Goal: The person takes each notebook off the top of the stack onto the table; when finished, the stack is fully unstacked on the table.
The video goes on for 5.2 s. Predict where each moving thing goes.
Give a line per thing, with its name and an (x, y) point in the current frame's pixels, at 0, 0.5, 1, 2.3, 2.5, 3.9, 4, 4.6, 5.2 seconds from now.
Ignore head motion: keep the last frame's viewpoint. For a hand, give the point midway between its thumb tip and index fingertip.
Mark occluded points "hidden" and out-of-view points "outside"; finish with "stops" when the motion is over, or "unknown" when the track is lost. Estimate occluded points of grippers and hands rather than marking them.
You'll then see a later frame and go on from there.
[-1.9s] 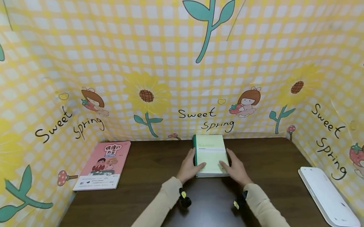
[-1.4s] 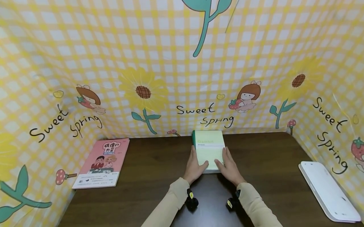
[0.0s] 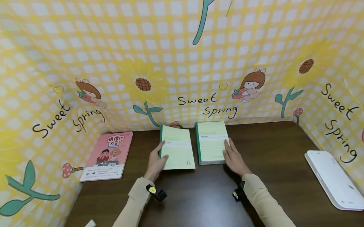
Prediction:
green Gambit notebook: (177, 147) (181, 151) (180, 149) (149, 150) (144, 150) stops
green Gambit notebook: (213, 141) (213, 141) (213, 141) (213, 141) (213, 141) (214, 137) (215, 136) (207, 135) (178, 146)
left hand: (161, 146) (169, 151) (188, 157) unknown

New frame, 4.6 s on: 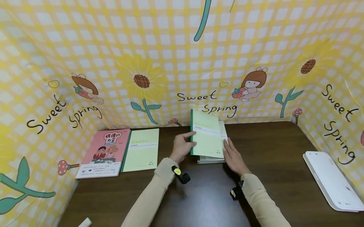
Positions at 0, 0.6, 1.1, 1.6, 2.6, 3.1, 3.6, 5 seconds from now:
green Gambit notebook: (206, 134) (177, 145) stops
beige Gambit notebook: (216, 143) (216, 143) (216, 143) (216, 143) (211, 140) (222, 143) (251, 134) (247, 143)
left hand: (190, 137) (160, 148) (160, 156) (196, 141) (195, 141) (196, 141) (197, 142) (198, 144)
right hand: (217, 143) (217, 144) (217, 144) (217, 144) (216, 143) (230, 143) (258, 139) (213, 145)

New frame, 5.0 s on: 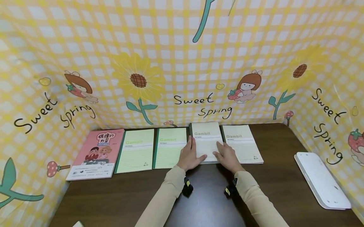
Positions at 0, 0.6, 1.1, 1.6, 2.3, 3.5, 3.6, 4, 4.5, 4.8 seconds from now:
beige Gambit notebook: (207, 141) (209, 141) (211, 139) (269, 131) (274, 141) stops
right hand: (209, 146) (210, 145) (215, 142) (274, 132) (279, 142) (213, 146) (208, 146) stops

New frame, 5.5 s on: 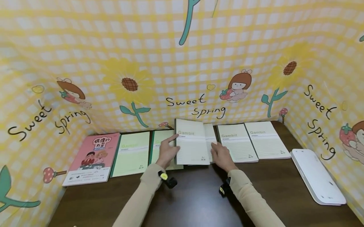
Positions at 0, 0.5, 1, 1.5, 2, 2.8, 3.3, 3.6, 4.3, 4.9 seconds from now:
beige Gambit notebook: (192, 142) (132, 201) (127, 214) (126, 210) stops
beige Gambit notebook: (208, 143) (208, 143) (208, 143) (208, 143) (208, 143) (201, 142) (202, 141) (202, 141) (182, 162) (173, 204)
left hand: (173, 140) (111, 200) (104, 217) (132, 186) (187, 146) (189, 146) (189, 138) (188, 139) (164, 162) (153, 213)

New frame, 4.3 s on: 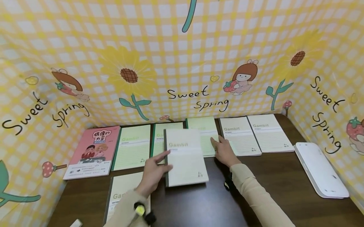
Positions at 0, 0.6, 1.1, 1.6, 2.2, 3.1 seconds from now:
beige Gambit notebook: (185, 156) (176, 198) stops
left hand: (166, 157) (156, 207) (156, 205) (186, 150) (190, 146) (188, 147)

